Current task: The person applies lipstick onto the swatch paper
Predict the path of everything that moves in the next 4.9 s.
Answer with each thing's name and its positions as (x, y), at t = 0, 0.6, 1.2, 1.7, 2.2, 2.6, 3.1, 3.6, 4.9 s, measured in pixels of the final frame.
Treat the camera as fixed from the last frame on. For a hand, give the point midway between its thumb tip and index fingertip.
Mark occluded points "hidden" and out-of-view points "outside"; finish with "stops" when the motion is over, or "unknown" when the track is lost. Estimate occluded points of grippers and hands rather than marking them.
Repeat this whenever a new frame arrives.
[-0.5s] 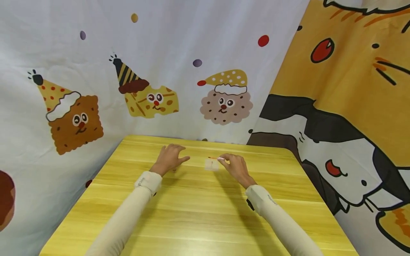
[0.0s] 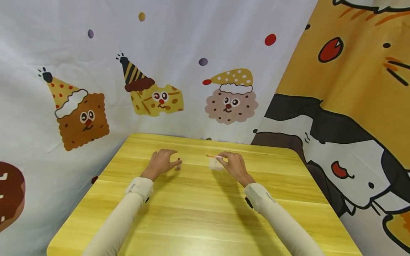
pink lipstick tube: (179, 165) (178, 165) (178, 164) (179, 164) (184, 159) (189, 157) (192, 157) (195, 157) (201, 159)
left hand: (180, 157) (179, 164) (180, 165) (180, 165) (185, 161) (191, 159) (193, 159) (196, 159) (201, 160)
right hand: (218, 158) (214, 158) (214, 159) (213, 160) (211, 158) stops

